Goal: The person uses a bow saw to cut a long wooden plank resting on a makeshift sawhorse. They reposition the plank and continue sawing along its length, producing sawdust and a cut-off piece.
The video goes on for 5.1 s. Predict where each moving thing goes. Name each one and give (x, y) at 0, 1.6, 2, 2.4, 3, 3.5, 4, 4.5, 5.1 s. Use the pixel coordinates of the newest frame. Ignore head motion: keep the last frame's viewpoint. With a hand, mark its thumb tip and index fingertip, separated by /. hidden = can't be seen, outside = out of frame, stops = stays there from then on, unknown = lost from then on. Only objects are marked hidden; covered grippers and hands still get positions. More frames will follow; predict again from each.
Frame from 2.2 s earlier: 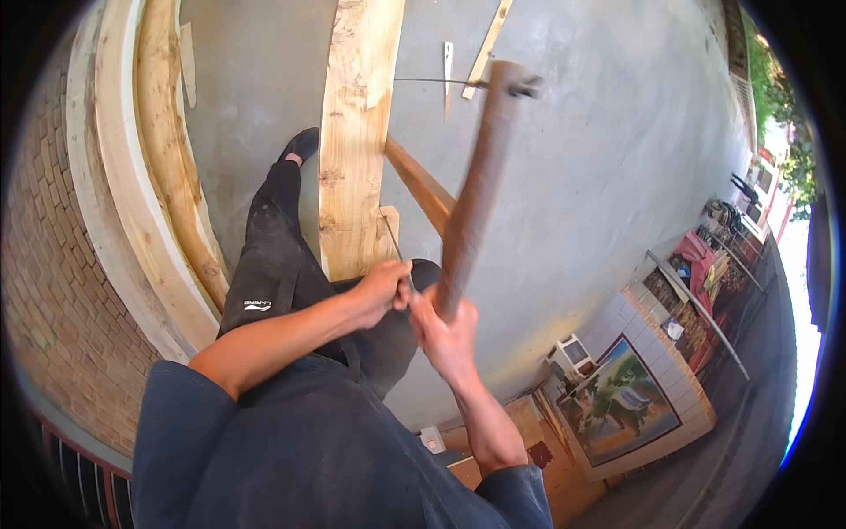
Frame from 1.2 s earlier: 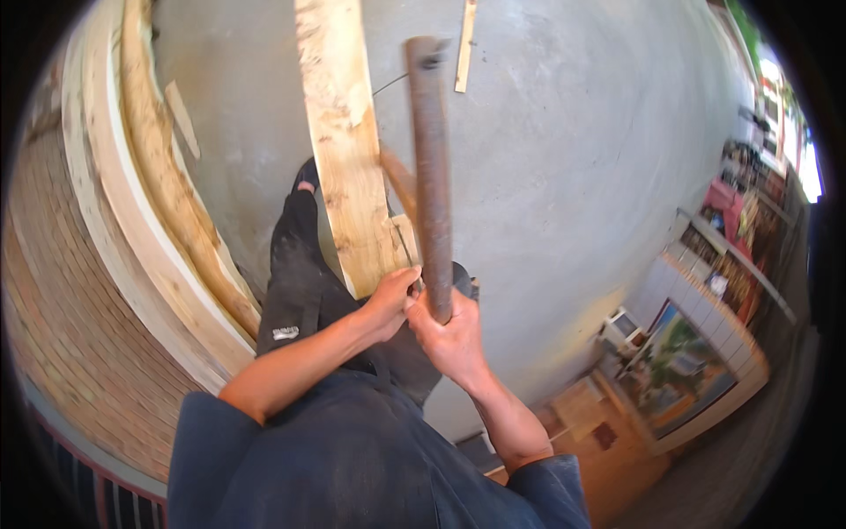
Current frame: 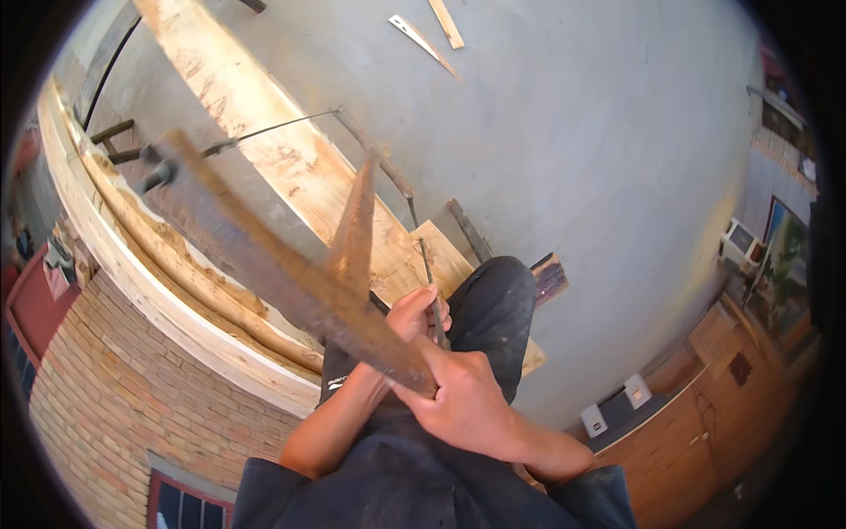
wooden bow saw: (352, 238) (406, 216) (430, 226) (460, 256) (442, 239) (450, 245) (446, 261) (437, 242) (433, 260)
left hand: (434, 284)/(434, 306) (455, 282)/(470, 306) (472, 296)/(492, 313) (490, 327)/(495, 355) (481, 313)/(489, 334) (487, 326)/(491, 350) (494, 406)/(506, 377) (508, 359)/(501, 336) (517, 396)/(508, 393)
right hand: (396, 382)/(405, 360) (424, 330)/(422, 330) (445, 351)/(439, 346) (466, 398)/(457, 391) (459, 372)/(448, 367) (469, 397)/(456, 393) (483, 418)/(472, 412) (461, 386)/(450, 380) (459, 427)/(449, 424)

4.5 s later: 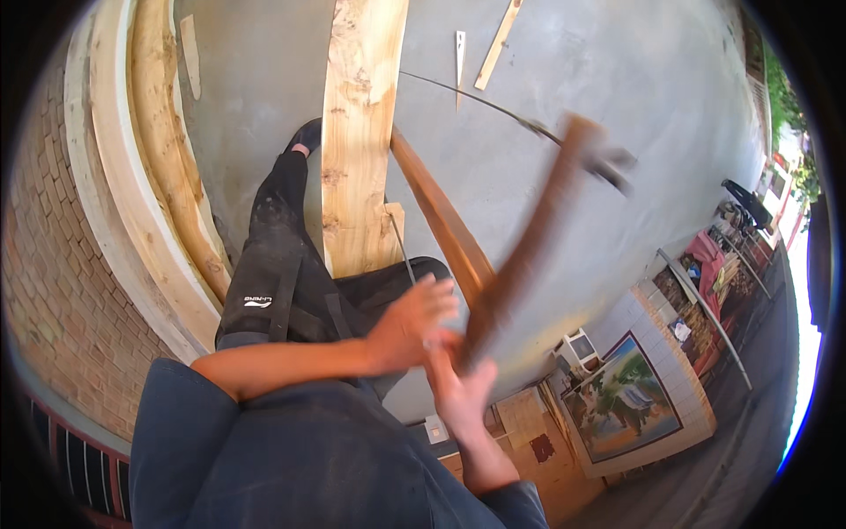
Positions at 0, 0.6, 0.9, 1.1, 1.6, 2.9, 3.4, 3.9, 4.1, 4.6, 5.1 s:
wooden bow saw: (449, 231) (455, 243) (417, 184) (437, 221) (422, 183) (421, 190) (434, 207) (444, 217) (435, 206) (439, 195) (456, 190)
left hand: (446, 337)/(453, 317) (458, 365)/(455, 359) (436, 292)/(432, 268) (446, 336)/(444, 326) (428, 302)/(431, 280) (428, 342)/(421, 321) (435, 341)/(423, 323) (446, 336)/(431, 325) (441, 332)/(428, 318) (437, 320)/(428, 305) (440, 311)/(435, 299)
right hand: (433, 342)/(425, 335) (443, 370)/(436, 367) (405, 278)/(402, 276) (418, 340)/(414, 331) (401, 279)/(396, 274) (425, 295)/(413, 329) (439, 310)/(424, 341) (461, 330)/(441, 350) (454, 310)/(437, 339) (458, 294)/(437, 321) (474, 281)/(442, 306)

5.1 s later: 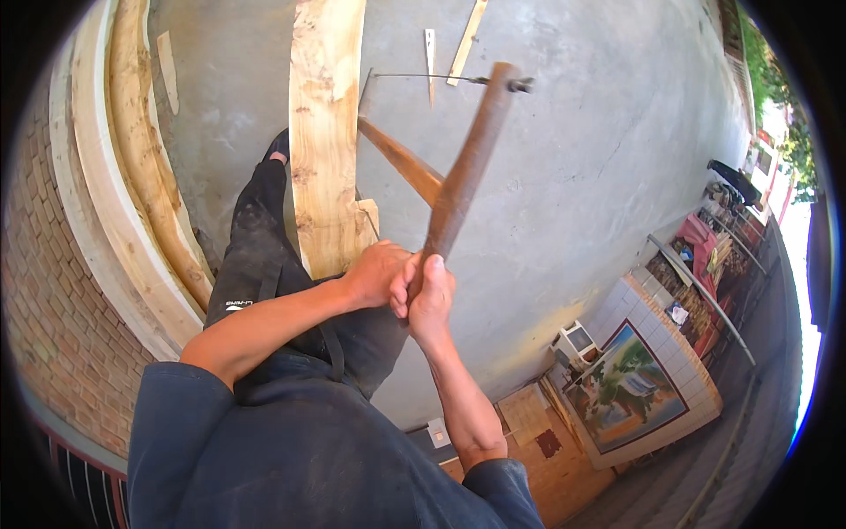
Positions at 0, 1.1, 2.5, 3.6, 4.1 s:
wooden bow saw: (418, 175) (398, 165) (386, 154) (413, 144) (422, 165)
left hand: (417, 300)/(410, 289) (399, 290)/(390, 279) (339, 194)/(359, 168) (355, 148)/(353, 147) (375, 216)/(383, 203)
right hand: (443, 262)/(413, 292) (411, 242)/(394, 277) (373, 238)/(365, 254) (377, 235)/(368, 252) (417, 224)/(394, 242)

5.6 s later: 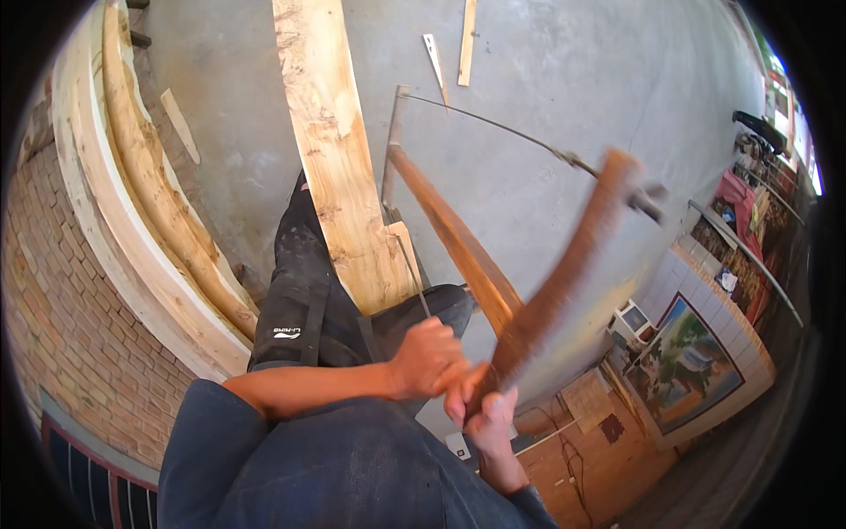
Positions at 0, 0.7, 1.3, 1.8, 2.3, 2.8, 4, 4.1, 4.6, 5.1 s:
wooden bow saw: (465, 254) (443, 218) (443, 211) (442, 203) (432, 192) (423, 192) (438, 194) (462, 222) (451, 210) (475, 224)
left hand: (462, 369)/(451, 370) (455, 325)/(440, 320) (446, 319)/(437, 314) (447, 317)/(433, 307) (446, 305)/(436, 297) (441, 298)/(432, 290) (448, 309)/(437, 305) (462, 336)/(451, 330) (455, 326)/(446, 322) (469, 341)/(452, 339)
right hand: (498, 400)/(467, 396) (472, 313)/(457, 342) (462, 304)/(448, 338) (462, 290)/(446, 315) (458, 274)/(442, 309) (447, 270)/(438, 300) (462, 279)/(447, 308) (484, 326)/(464, 349) (474, 306)/(457, 336) (510, 341)/(474, 352)

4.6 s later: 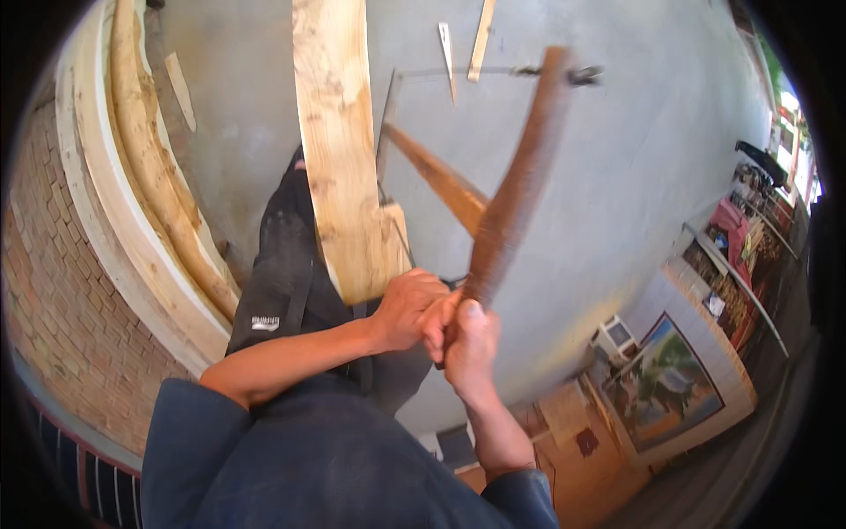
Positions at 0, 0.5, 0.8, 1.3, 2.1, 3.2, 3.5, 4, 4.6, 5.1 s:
wooden bow saw: (453, 189) (479, 205) (476, 231) (453, 201) (491, 203) (433, 165) (477, 219) (486, 222) stops
left hand: (447, 319)/(437, 314) (462, 336)/(443, 333) (455, 347)/(436, 342) (455, 332)/(446, 323) (474, 335)/(456, 339) (429, 281)/(417, 269) (466, 342)/(447, 342) (482, 350)/(455, 355) (478, 358)/(466, 352) (471, 363)/(452, 355)
right hand: (473, 295)/(450, 328) (514, 336)/(469, 347) (501, 356)/(467, 365) (483, 320)/(458, 342) (538, 345)/(485, 358) (450, 239)/(431, 271) (510, 352)/(475, 361) (522, 366)/(492, 383) (525, 379)/(487, 383) (510, 368)/(479, 384)

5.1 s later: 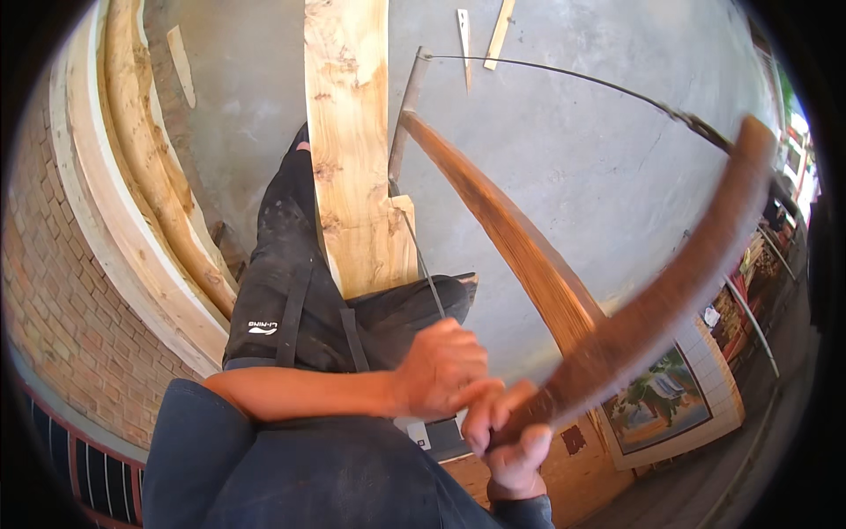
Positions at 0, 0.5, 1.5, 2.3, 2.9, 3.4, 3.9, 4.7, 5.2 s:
wooden bow saw: (513, 235) (515, 232) (465, 172) (502, 251) (501, 241) (517, 260) (511, 255) (483, 194) (506, 236)
left hand: (484, 376)/(464, 366) (485, 367)/(459, 364) (456, 318)/(441, 300) (498, 376)/(500, 361) (503, 381)/(492, 365) (504, 394)/(498, 379) (502, 383)/(498, 372) (476, 337)/(465, 320) (496, 369)/(486, 361)
right hand: (538, 394)/(497, 404) (534, 384)/(497, 408) (484, 280)/(463, 313) (538, 429)/(504, 423) (534, 401)/(507, 407) (547, 430)/(518, 432) (534, 418)/(510, 425) (503, 319)/(480, 349) (516, 377)/(502, 404)

